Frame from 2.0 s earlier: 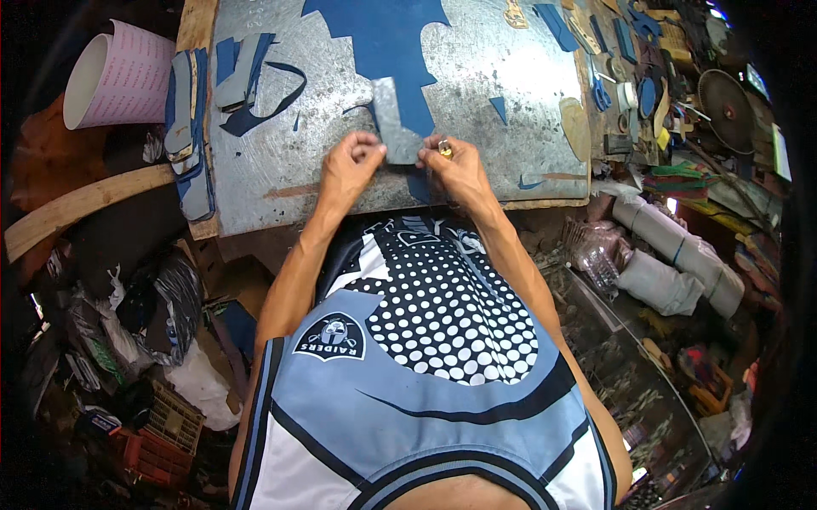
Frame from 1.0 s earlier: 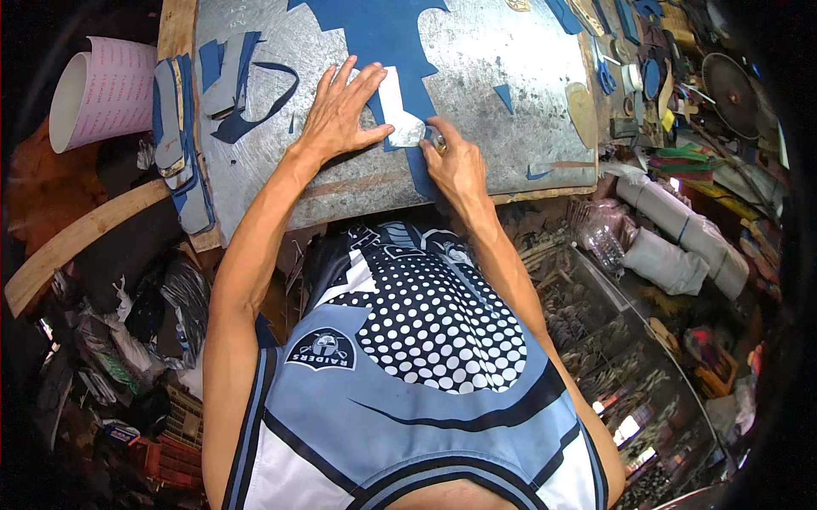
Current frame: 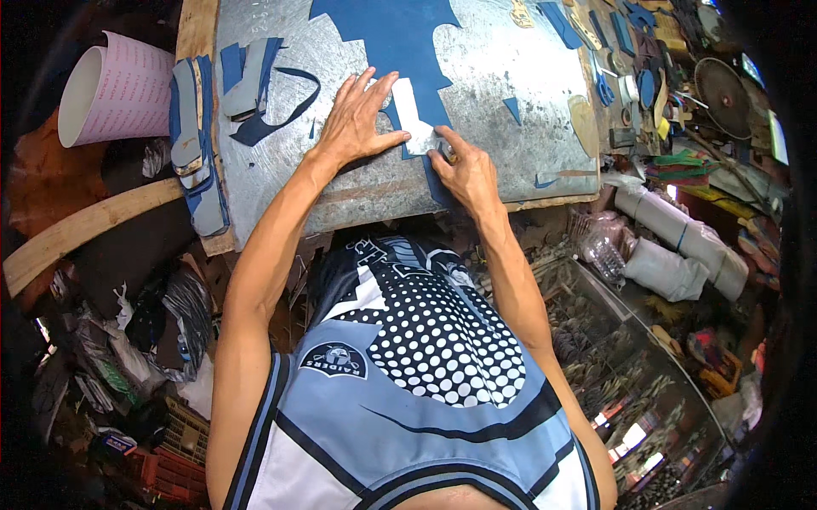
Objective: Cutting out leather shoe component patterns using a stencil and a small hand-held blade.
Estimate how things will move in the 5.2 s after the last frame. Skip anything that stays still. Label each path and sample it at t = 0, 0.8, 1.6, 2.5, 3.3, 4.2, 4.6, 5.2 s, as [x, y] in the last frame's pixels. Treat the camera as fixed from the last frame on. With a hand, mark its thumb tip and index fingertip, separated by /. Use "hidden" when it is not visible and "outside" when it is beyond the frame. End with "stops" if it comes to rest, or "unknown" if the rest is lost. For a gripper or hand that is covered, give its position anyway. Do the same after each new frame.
L-shaped metal stencil: [411, 122] [390, 130] [367, 136] [397, 131] hidden hidden hidden [424, 117]
small brass-collared knife: [447, 150] [428, 163] [401, 167] [430, 161] [396, 123] [404, 104] [409, 105] [418, 139]
left hand: [407, 138]/[395, 74] [386, 148]/[377, 84] [362, 149]/[348, 89] [391, 145]/[382, 90] [470, 108]/[422, 93] [478, 132]/[449, 103] [483, 127]/[449, 100] [412, 128]/[425, 122]
right hand: [435, 155]/[442, 131] [418, 163]/[423, 140] [392, 171]/[399, 139] [422, 166]/[426, 139] [395, 134]/[399, 116] [405, 114]/[406, 97] [410, 116]/[410, 101] [418, 145]/[421, 133]

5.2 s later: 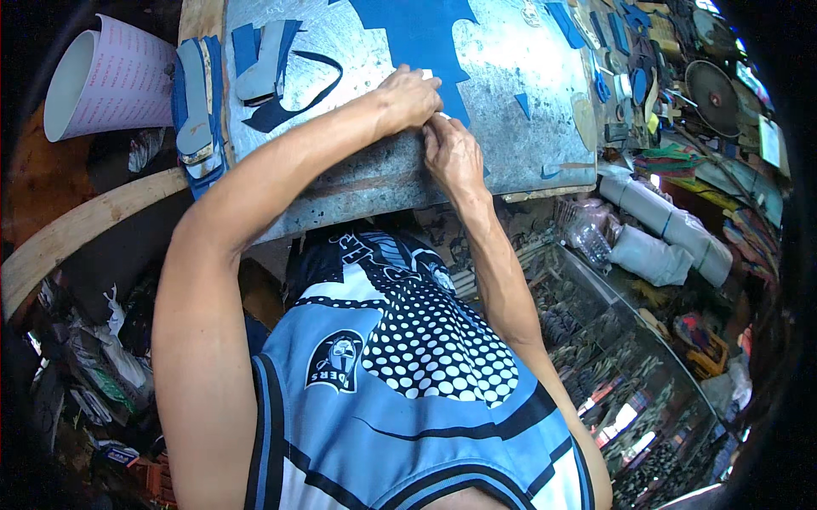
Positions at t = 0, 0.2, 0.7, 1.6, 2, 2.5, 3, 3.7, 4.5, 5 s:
L-shaped metal stencil: [431, 102] [436, 110] [438, 117] [429, 119] [428, 123] [429, 125] [429, 124] [431, 125] [429, 123] [429, 117]
small brass-collared knife: [428, 123] [431, 135] [444, 169] [476, 115] [431, 75] [425, 77] [427, 77] [438, 76] [447, 77] [441, 90]
left hand: [419, 113]/[431, 107] [415, 130]/[434, 114] [417, 139]/[433, 121] [426, 131]/[427, 107] [422, 136]/[422, 103] stops
right hand: [429, 129]/[431, 118] [436, 144]/[437, 129] [443, 174]/[444, 157] [477, 124]/[475, 107] [440, 76]/[427, 67] [435, 77]/[423, 69] [438, 76]/[424, 69] [449, 78]/[435, 69] [457, 78]/[444, 69] [444, 95]/[446, 82]

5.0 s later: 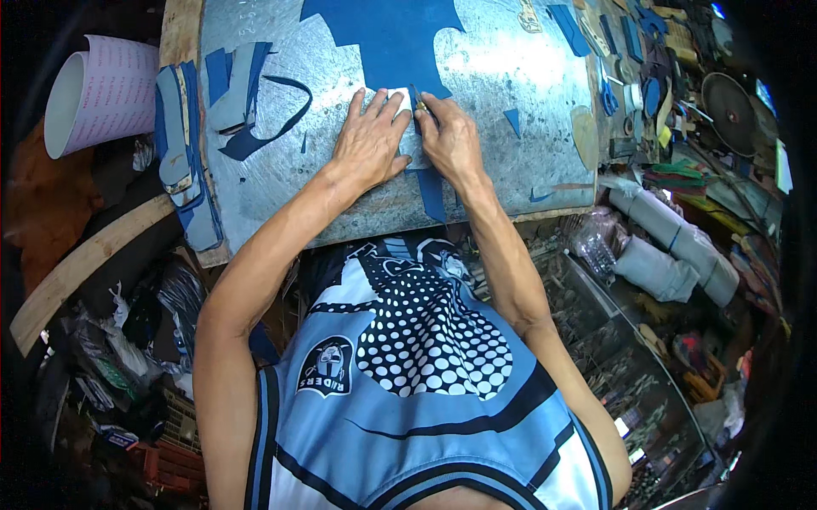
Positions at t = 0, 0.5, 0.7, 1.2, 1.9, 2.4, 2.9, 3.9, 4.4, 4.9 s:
small brass-collared knife: [420, 107] [417, 108] [417, 109] [423, 147] [442, 148] [449, 158] [447, 170] [435, 211] [426, 170] [419, 164]
right hand: [423, 112]/[426, 97] [423, 109]/[422, 96] [422, 115]/[421, 104] [427, 155]/[429, 140] [454, 156]/[444, 141] [455, 167]/[449, 151] [449, 174]/[449, 157] [435, 216]/[440, 200] [441, 177]/[425, 163] [436, 171]/[419, 159]

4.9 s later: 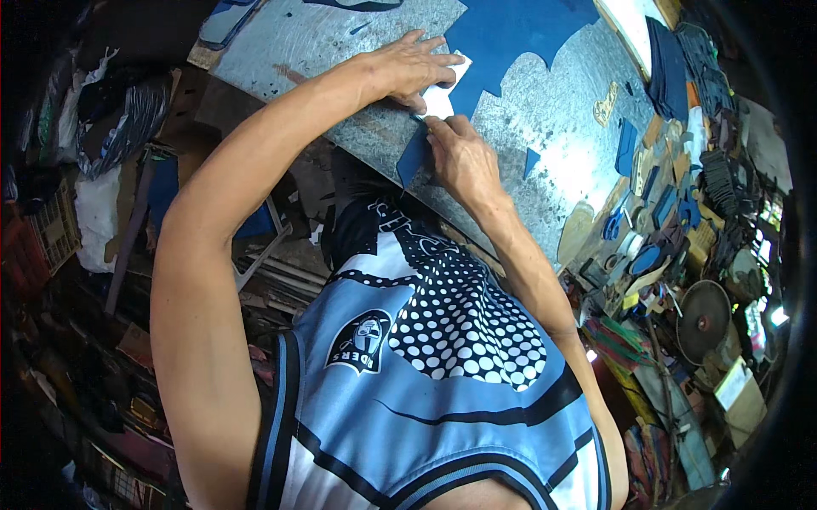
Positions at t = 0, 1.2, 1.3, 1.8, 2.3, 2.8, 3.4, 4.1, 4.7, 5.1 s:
L-shaped metal stencil: [438, 93] [439, 108] [438, 109] [440, 105] [449, 104] [445, 101] [457, 100] [630, 150] [632, 156] [574, 178]
small brass-collared knife: [428, 126] [455, 142] [456, 140] [466, 129] [469, 135] [476, 135] [494, 161] [632, 192] [644, 192] [585, 235]
large blue leather sheet: [511, 23] [511, 23] [511, 23] [511, 23] [511, 23] [511, 23] [511, 23] [556, 23] [538, 28] [525, 41]
L-shaped blue leather cutout: hidden hidden hidden hidden hidden [436, 100] [454, 103] [632, 157] stops
left hand: [414, 106]/[446, 84] [424, 122]/[444, 86] [424, 121]/[444, 86] [422, 119]/[442, 85] [440, 107]/[435, 78] [437, 97]/[436, 84] [447, 105]/[455, 98] [435, 195]/[451, 166] [445, 150]/[458, 132] [440, 188]/[445, 177]
right hand: [436, 143]/[431, 123] [469, 153]/[454, 137] [472, 152]/[457, 137] [481, 138]/[467, 127] [469, 140]/[468, 126] [465, 130]/[480, 127] [478, 144]/[476, 143] [637, 173]/[636, 170] [639, 182]/[639, 178] [587, 214]/[588, 194]

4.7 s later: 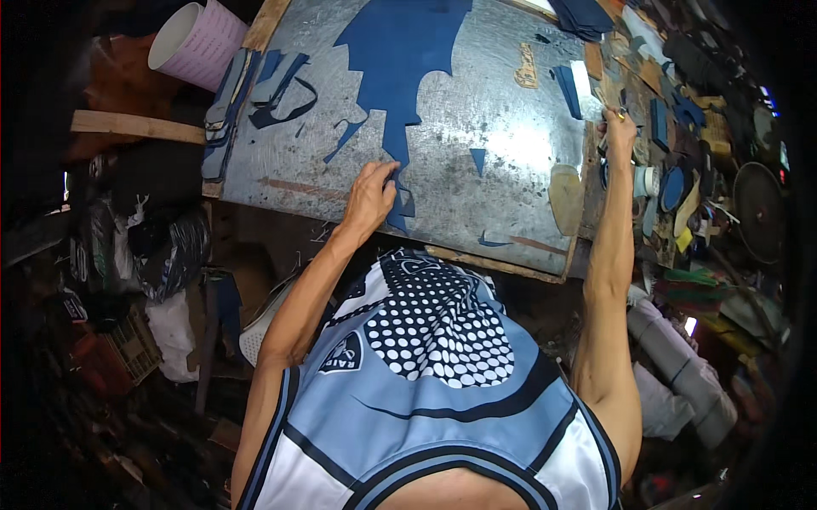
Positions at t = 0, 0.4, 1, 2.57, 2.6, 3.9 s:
L-shaped metal stencil: [585, 93] [515, 145] [476, 154] [465, 163] [465, 162] [409, 163]
small brass-collared knife: [618, 117] [558, 191] [528, 158] [470, 207] [470, 209] [419, 207]
large blue leather sheet: [401, 48] [401, 66] [399, 73] [399, 84] stops
left hand: [393, 185]/[397, 166] [403, 217]/[409, 208] [421, 156]/[420, 125] [382, 180]/[389, 152] [377, 192]/[384, 163] [396, 206]/[396, 145]
right hand: [605, 111]/[605, 109] [546, 169]/[540, 152] [499, 147]/[500, 139] [457, 198]/[462, 195] [456, 199]/[462, 194] [416, 208]/[420, 188]

